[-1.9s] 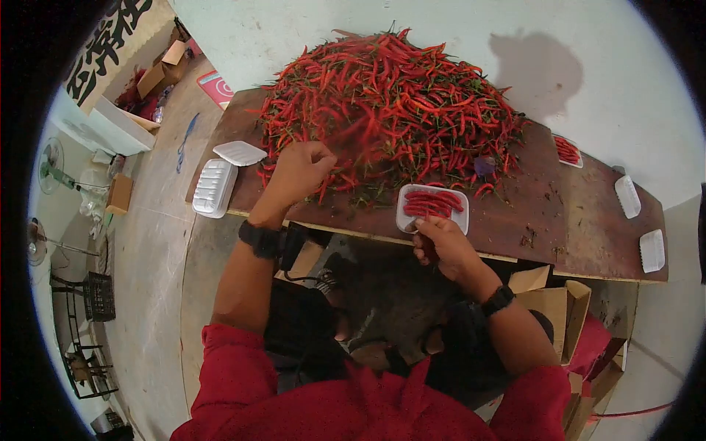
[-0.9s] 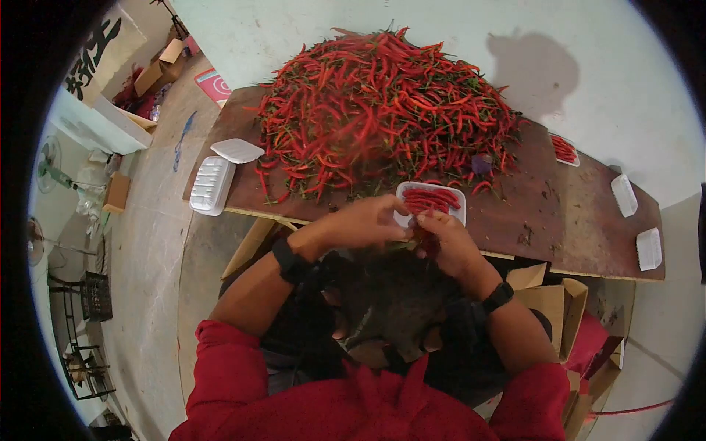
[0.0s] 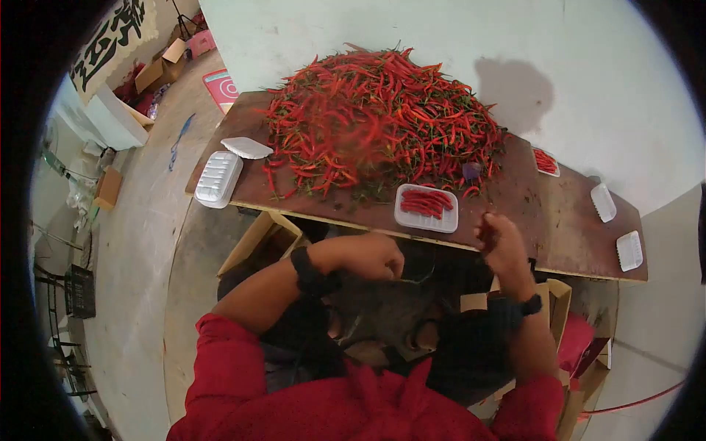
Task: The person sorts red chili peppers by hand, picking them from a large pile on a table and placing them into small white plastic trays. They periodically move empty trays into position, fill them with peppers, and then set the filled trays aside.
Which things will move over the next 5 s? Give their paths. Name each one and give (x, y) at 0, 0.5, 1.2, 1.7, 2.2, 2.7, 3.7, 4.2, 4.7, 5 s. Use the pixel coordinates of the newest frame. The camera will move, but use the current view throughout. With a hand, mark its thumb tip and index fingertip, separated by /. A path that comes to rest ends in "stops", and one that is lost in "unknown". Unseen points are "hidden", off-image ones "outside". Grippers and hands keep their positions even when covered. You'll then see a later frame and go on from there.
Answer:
small bunch of dark red chili peppers: (488, 233) (580, 311) hidden hidden hidden hidden hidden hidden hidden hidden
red chili pepper: hidden hidden hidden (350, 177) (366, 179) (418, 222) (433, 215) stops
left hand: (391, 277)/(398, 272) (385, 257)/(388, 250) (337, 176)/(330, 176) (337, 187)/(338, 181) (348, 192)/(347, 189) (401, 239)/(401, 233) (410, 217)/(405, 211) (417, 214)/(414, 209) stops
right hand: (489, 217)/(484, 217) (584, 296)/(581, 291) (557, 297)/(554, 290) (409, 232)/(399, 232) (400, 252)/(392, 251) (419, 228)/(412, 228) (445, 223)/(447, 219) (439, 225)/(440, 218) stops

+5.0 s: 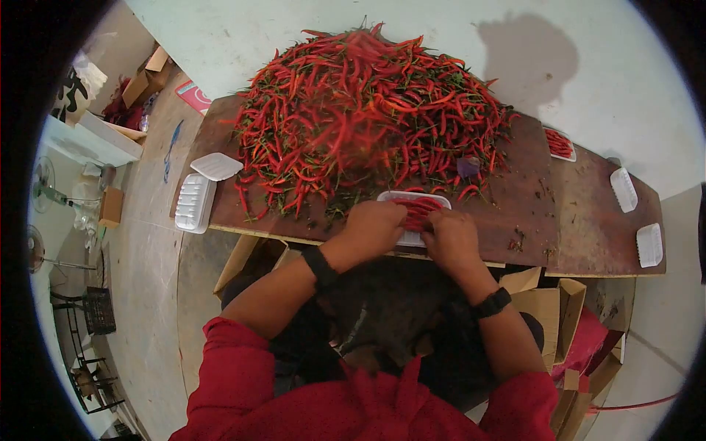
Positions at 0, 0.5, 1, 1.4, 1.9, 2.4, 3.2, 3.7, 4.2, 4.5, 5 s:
red chili pepper: hidden hidden hidden hidden hidden (354, 281) (399, 252) (378, 266) (397, 259) (403, 254) (408, 227)
left hand: (401, 229)/(397, 222) (394, 221)/(389, 215) (344, 188)/(344, 182) (339, 176)/(339, 176) (344, 238)/(347, 233) (346, 281)/(345, 273) (385, 255)/(385, 255) (367, 269)/(361, 264) (374, 272)/(366, 264) (378, 281)/(378, 268) (391, 235)/(392, 225)
right hand: (427, 236)/(431, 226) (428, 233)/(433, 224) (415, 230)/(421, 225) (400, 213)/(403, 206) (366, 236)/(372, 226) (357, 289)/(359, 285) (404, 262)/(407, 260) (387, 276)/(391, 267) (408, 264)/(407, 259) (414, 259)/(412, 252) (420, 234)/(420, 222)

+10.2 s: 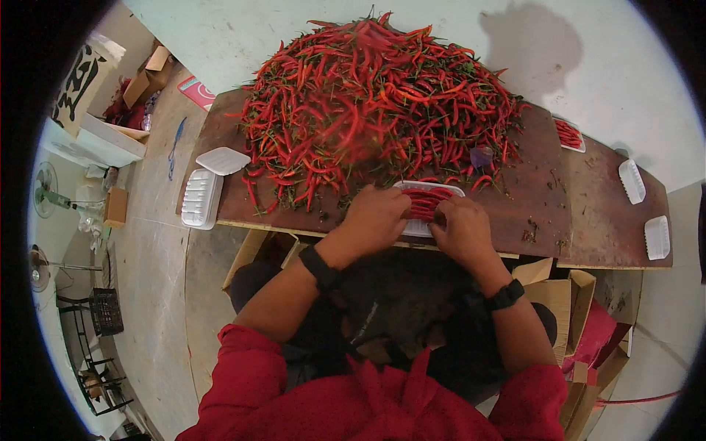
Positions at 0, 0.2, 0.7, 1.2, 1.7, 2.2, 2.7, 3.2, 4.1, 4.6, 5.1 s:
orange-red chili pepper: hidden hidden hidden (357, 202) (390, 236) (360, 218) hidden hidden hidden hidden hidden
red chili pepper: hidden hidden hidden hidden hidden hidden hidden hidden (403, 286) (427, 243) (460, 229)
left hand: (402, 222)/(403, 211) (394, 212)/(395, 202) (332, 191)/(339, 186) (343, 186)/(345, 185) (382, 227)/(382, 228) (358, 305)/(359, 299) (324, 285)/(327, 280) (279, 207)/(276, 201) (381, 289)/(390, 282) (404, 265)/(409, 255) (412, 260)/(415, 252)
right hand: (434, 224)/(441, 215) (437, 224)/(443, 215) (430, 222)/(439, 217) (401, 229)/(403, 220) (391, 247)/(387, 239) (360, 232)/(358, 221) (315, 237)/(313, 225) (391, 232)/(389, 223) (416, 287)/(405, 282) (419, 255)/(414, 251) (450, 236)/(450, 231)

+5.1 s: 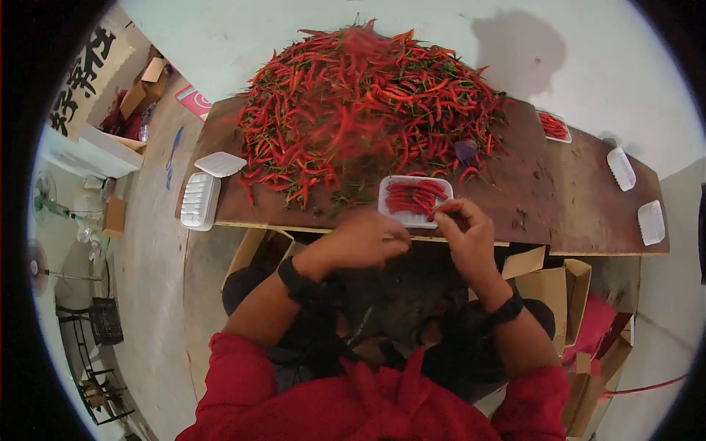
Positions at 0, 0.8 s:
red chili pepper: (445, 213) (465, 208)
left hand: (401, 246)/(403, 239) (404, 175)/(406, 168)
right hand: (435, 220)/(435, 216) (458, 213)/(459, 211)

